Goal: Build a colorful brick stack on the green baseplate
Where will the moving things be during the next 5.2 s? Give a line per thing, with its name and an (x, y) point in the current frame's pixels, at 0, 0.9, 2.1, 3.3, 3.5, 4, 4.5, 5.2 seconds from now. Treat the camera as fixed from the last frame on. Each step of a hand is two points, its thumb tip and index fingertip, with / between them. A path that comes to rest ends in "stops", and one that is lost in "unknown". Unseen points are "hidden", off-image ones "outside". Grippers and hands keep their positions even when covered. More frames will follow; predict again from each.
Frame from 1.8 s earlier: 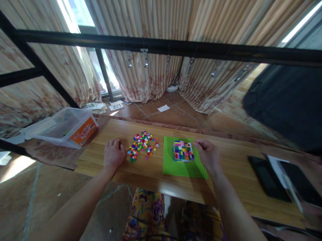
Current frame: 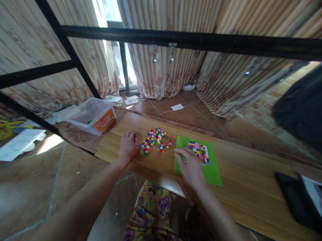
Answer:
small pink brick: hidden (168, 153) (201, 146) hidden hidden hidden hidden hidden
small orange brick: (170, 137) (170, 137) (170, 137) (170, 137) (170, 137) (170, 135) (172, 137) (202, 147)
right hand: (177, 153)/(173, 152) (169, 154)/(165, 155) (202, 146)/(202, 140) (207, 144)/(210, 141) (201, 143)/(201, 140) (173, 137)/(169, 137) (175, 138)/(170, 137) (203, 148)/(201, 147)

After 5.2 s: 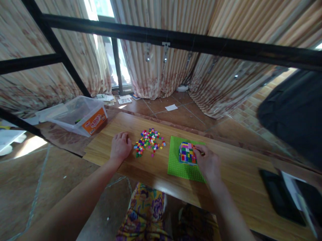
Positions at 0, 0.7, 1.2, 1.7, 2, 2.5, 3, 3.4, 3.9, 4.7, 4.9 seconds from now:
small orange brick: hidden hidden hidden hidden hidden (160, 148) (162, 148) (161, 149) (203, 147) (194, 145) (194, 145)
right hand: (195, 149)/(193, 148) (196, 148)/(197, 144) (195, 148)/(193, 150) (194, 149)/(191, 151) (199, 149)/(196, 148) (166, 156)/(161, 156) (164, 150)/(161, 149) (162, 151)/(159, 153) (202, 147)/(202, 147) (194, 145)/(193, 146) (195, 144)/(194, 145)

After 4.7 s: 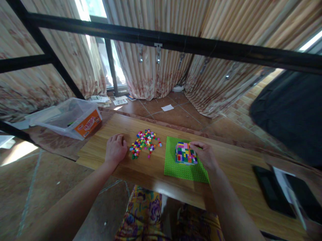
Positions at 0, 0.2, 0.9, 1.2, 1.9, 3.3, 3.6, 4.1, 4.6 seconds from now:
small magenta brick: hidden hidden hidden (154, 145) (192, 152) hidden hidden hidden hidden
right hand: (189, 144)/(189, 145) (190, 144)/(190, 145) (157, 151)/(155, 153) (156, 147)/(153, 149) (194, 151)/(192, 151) (196, 143)/(195, 142) (174, 146)/(173, 145) (162, 148)/(160, 148) (160, 152)/(157, 153)

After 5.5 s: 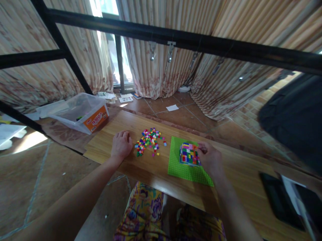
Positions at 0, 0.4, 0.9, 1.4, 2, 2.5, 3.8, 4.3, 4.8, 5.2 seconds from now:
small dark red brick: hidden hidden hidden hidden hidden (145, 152) (199, 150) (197, 151) (197, 148) (194, 147)
right hand: (198, 148)/(196, 145) (197, 148)/(195, 142) (196, 144)/(197, 143) (193, 146)/(194, 146) (148, 154)/(142, 156) (145, 154)/(145, 156) (199, 151)/(197, 149) (198, 150)/(197, 142) (197, 146)/(197, 145) (195, 146)/(196, 145)

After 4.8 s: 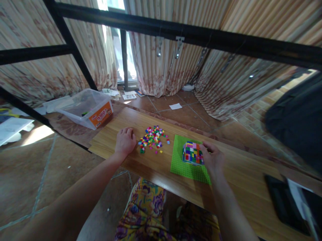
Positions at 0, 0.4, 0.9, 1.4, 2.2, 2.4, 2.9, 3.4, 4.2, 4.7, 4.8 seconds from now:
small orange brick: hidden hidden hidden hidden hidden hidden (157, 143) (162, 155) (207, 157) (199, 144) (199, 144)
left hand: (134, 134)/(134, 131) (133, 135)/(134, 131) (134, 135)/(135, 132) (134, 135)/(135, 133) (134, 135)/(135, 132) (134, 135)/(135, 132) (134, 135)/(135, 133) (144, 149)/(145, 143) (157, 152)/(157, 153) (155, 152)/(157, 149) (155, 153)/(157, 149)
right hand: (201, 145)/(201, 144) (198, 145)/(199, 144) (210, 144)/(207, 142) (151, 148)/(148, 148) (155, 145)/(152, 145) (148, 145)/(146, 145) (159, 144)/(156, 143) (163, 158)/(161, 158) (207, 157)/(204, 156) (202, 144)/(195, 144) (201, 144)/(194, 144)

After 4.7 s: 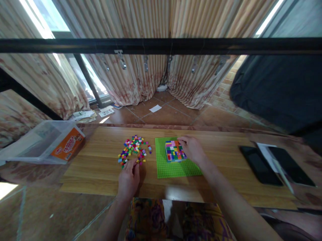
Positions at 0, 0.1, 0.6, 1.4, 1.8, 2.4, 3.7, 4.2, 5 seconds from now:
small pink brick: hidden hidden hidden hidden hidden (140, 157) (188, 146) (180, 143) (183, 141)
left hand: (138, 165)/(139, 161) (138, 165)/(140, 161) (139, 165)/(140, 162) (138, 166)/(140, 162) (133, 166)/(137, 163) (131, 167)/(134, 163) (139, 166)/(141, 163) stops
right hand: (180, 141)/(175, 142) (180, 141)/(174, 142) (180, 140)/(176, 142) (187, 136)/(185, 135) (152, 163)/(148, 164) (140, 157)/(140, 159) (188, 147)/(186, 146) (181, 142)/(178, 142) (181, 141)/(181, 140)

